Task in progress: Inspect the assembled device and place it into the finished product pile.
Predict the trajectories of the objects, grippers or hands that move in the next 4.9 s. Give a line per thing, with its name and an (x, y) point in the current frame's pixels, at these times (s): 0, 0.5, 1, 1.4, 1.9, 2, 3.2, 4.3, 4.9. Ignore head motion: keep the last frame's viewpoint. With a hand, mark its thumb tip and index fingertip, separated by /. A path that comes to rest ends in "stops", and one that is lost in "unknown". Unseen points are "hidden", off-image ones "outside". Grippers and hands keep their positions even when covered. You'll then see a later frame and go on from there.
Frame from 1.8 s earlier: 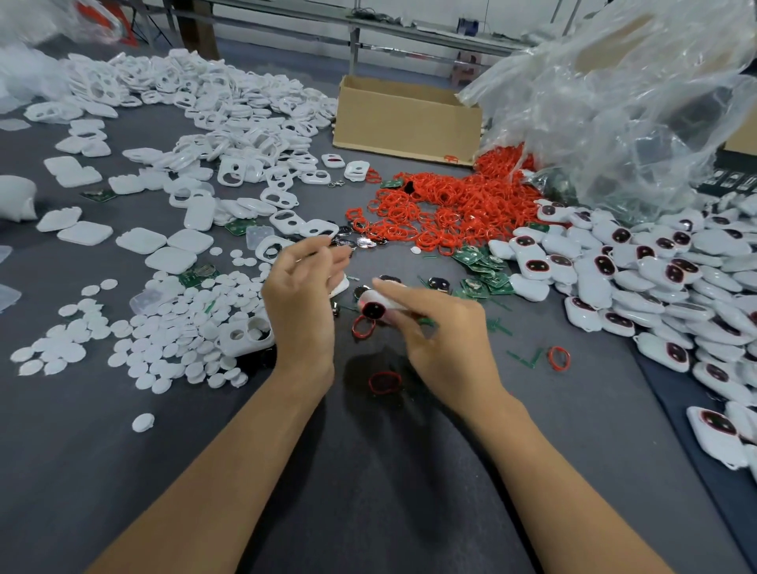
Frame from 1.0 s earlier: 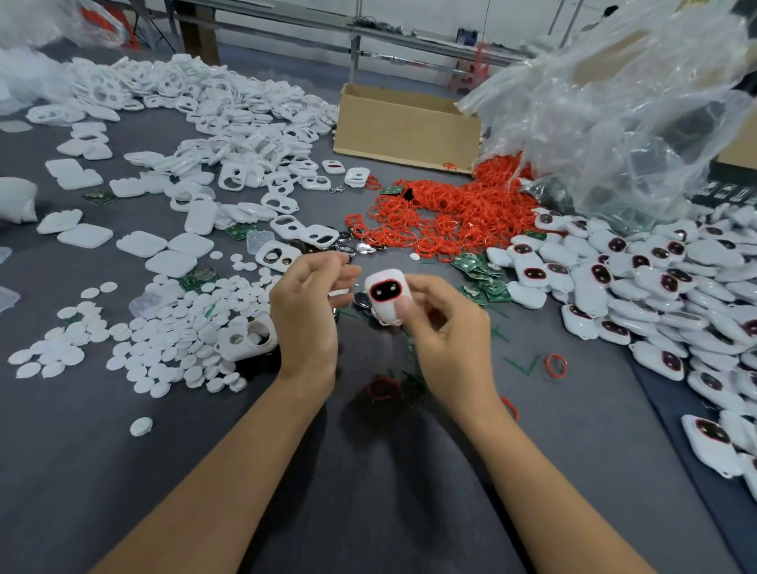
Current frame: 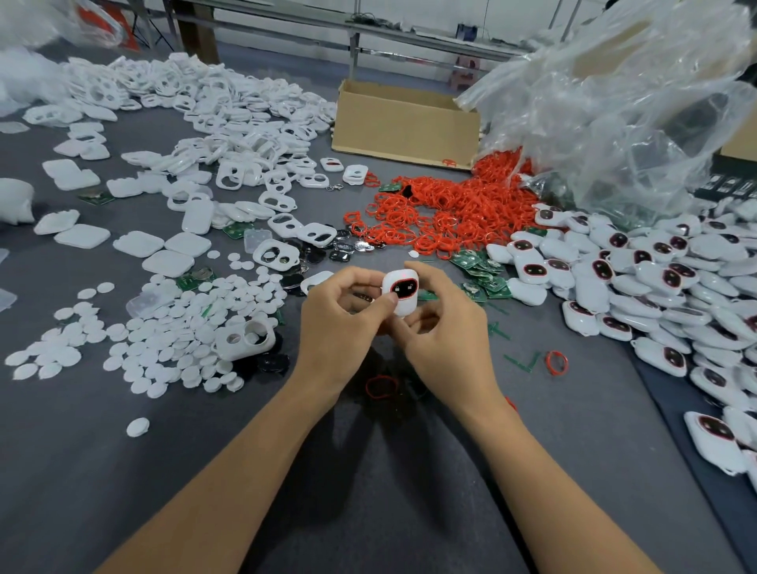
assembled white device with red-rimmed black face: (401, 291) (384, 305) (364, 330) (387, 301) (397, 305) (388, 313) (382, 298) (359, 325) (390, 289)
left hand: (391, 294)/(393, 282) (323, 257)/(354, 270) (308, 254)/(348, 269) (315, 251)/(351, 270) (326, 253)/(358, 271) (321, 252)/(354, 271) (311, 252)/(347, 269) (304, 250)/(344, 269) (310, 249)/(354, 272)
right hand: (387, 309)/(399, 269) (364, 335)/(368, 280) (350, 340)/(361, 293) (366, 309)/(378, 288) (393, 321)/(380, 303) (390, 326)/(384, 299) (354, 309)/(367, 294) (346, 332)/(350, 308) (389, 295)/(388, 273)

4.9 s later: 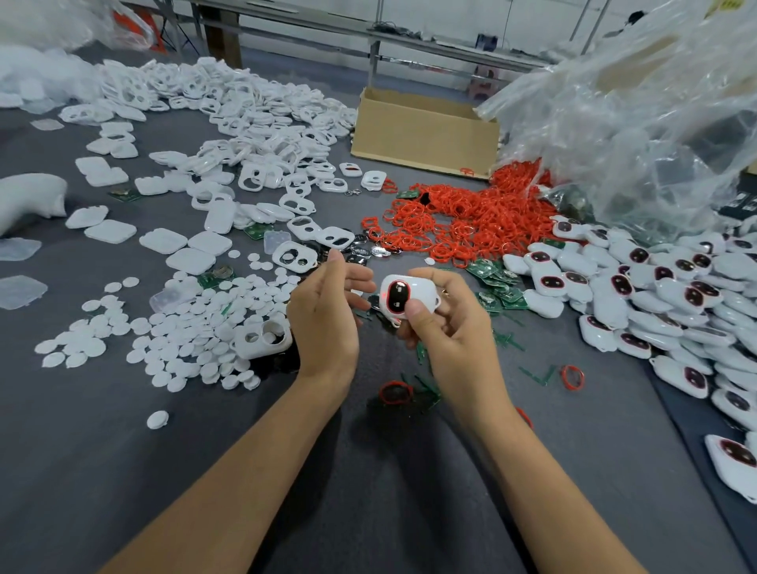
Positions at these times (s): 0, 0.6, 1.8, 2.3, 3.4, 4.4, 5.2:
assembled white device with red-rimmed black face: (408, 296) (379, 332) (409, 312) (414, 310) (413, 299) (598, 253) hidden
left hand: (330, 253)/(373, 277) (351, 264)/(380, 294) (354, 262)/(387, 286) (394, 286)/(411, 296) (381, 285)/(408, 284) (378, 281)/(409, 281) (359, 277)/(360, 304)
right hand: (406, 301)/(407, 280) (353, 356)/(365, 318) (408, 327)/(394, 304) (415, 320)/(400, 303) (410, 310)/(398, 295) (580, 265)/(570, 248) (314, 210)/(310, 209)

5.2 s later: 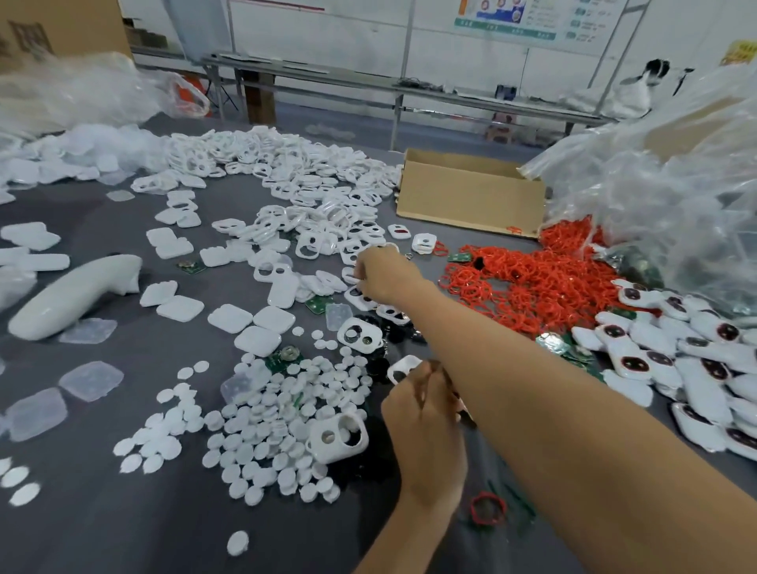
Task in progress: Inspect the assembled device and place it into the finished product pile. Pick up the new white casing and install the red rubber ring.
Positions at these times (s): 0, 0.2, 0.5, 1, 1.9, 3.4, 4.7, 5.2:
white casing with two openings: hidden hidden (385, 274) (470, 376) (448, 376) (488, 397) (499, 408) (519, 410)
red rubber ring: (484, 408) (484, 408) (484, 408) (484, 408) (499, 400) (527, 382) (508, 393) (528, 398)
left hand: (442, 372)/(451, 410) (446, 376)/(454, 408) (442, 374)/(475, 383) (456, 355)/(473, 355) (448, 372)/(465, 364) (481, 399)/(478, 357) (491, 384)/(514, 386) (517, 397)/(534, 390)
right hand: (372, 280)/(366, 277) (376, 287)/(371, 287) (381, 289)/(401, 284) (475, 368)/(466, 371) (499, 394)/(502, 395) (520, 392)/(522, 364) (511, 402)/(505, 355) (538, 414)/(519, 376)

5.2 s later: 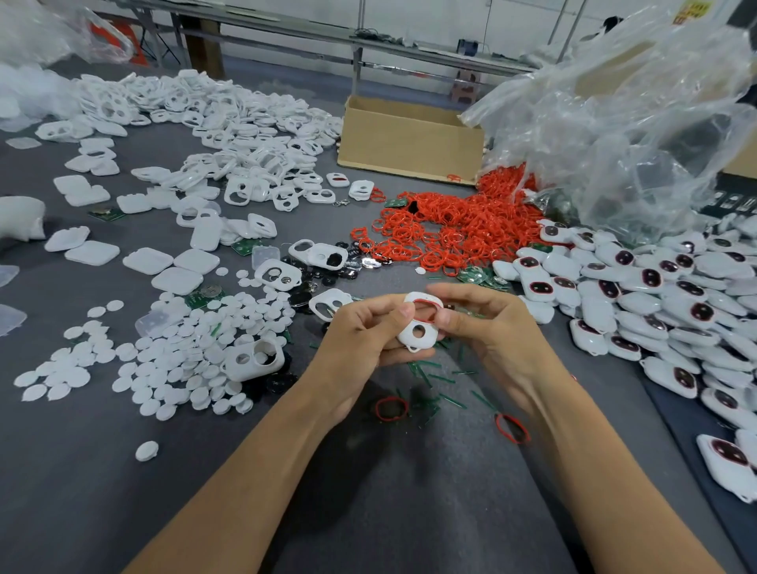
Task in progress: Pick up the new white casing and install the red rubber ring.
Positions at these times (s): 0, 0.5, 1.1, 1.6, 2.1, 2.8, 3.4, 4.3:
white casing with two openings: (420, 322) (430, 327) (415, 320) (389, 328) (393, 324) (400, 319) (399, 298) (414, 312)
red rubber ring: (423, 308) (436, 313) (416, 306) (382, 320) hidden hidden (396, 286) hidden
black oval component: hidden hidden hidden hidden hidden (420, 307) (454, 289) (414, 309)
left hand: (415, 308)/(434, 304) (423, 317)/(436, 327) (408, 310)/(418, 301) (379, 314)/(389, 298) (384, 338)/(389, 334) (416, 309)/(423, 306) (410, 300)/(404, 290) (412, 319)/(427, 302)
right hand: (434, 322)/(424, 294) (443, 327)/(438, 320) (422, 300)/(418, 314) (356, 251)/(363, 266) (308, 271)/(297, 266) (407, 327)/(422, 306) (458, 302)/(443, 267) (422, 306)/(429, 317)

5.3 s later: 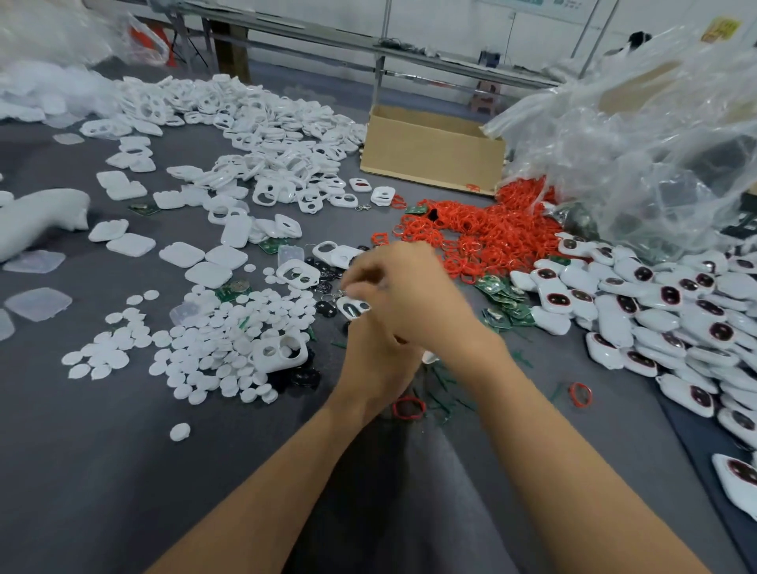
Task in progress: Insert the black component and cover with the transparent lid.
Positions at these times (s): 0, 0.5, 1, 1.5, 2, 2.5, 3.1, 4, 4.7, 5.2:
small white round button: hidden hidden (316, 250) (420, 323) (419, 321) (415, 320) (423, 324) (421, 326) (421, 323) (421, 320)
transparent lid: (291, 257) (291, 257) (291, 257) (291, 257) (291, 257) (291, 257) (291, 257) (291, 257) (294, 246) (439, 302)
right hand: (352, 285)/(339, 288) (316, 285)/(304, 280) (330, 275)/(315, 273) (423, 326)/(419, 319) (427, 316)/(427, 317) (418, 321)/(413, 317) (424, 323)/(420, 310) (415, 274)/(418, 270) (311, 233)/(308, 240) (433, 303)/(440, 289)

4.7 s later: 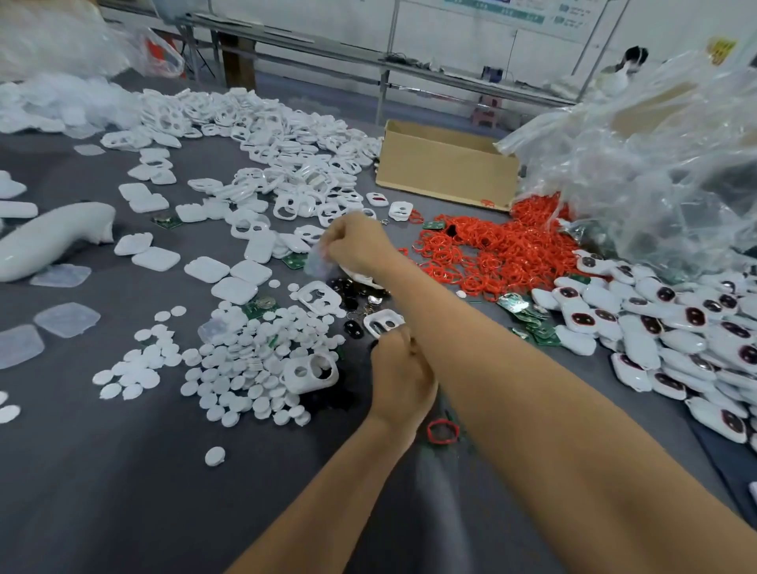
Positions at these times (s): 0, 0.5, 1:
transparent lid: (319, 262) (471, 322) (445, 336)
right hand: (336, 249)/(332, 256) (464, 323)/(471, 308) (443, 320)/(442, 318)

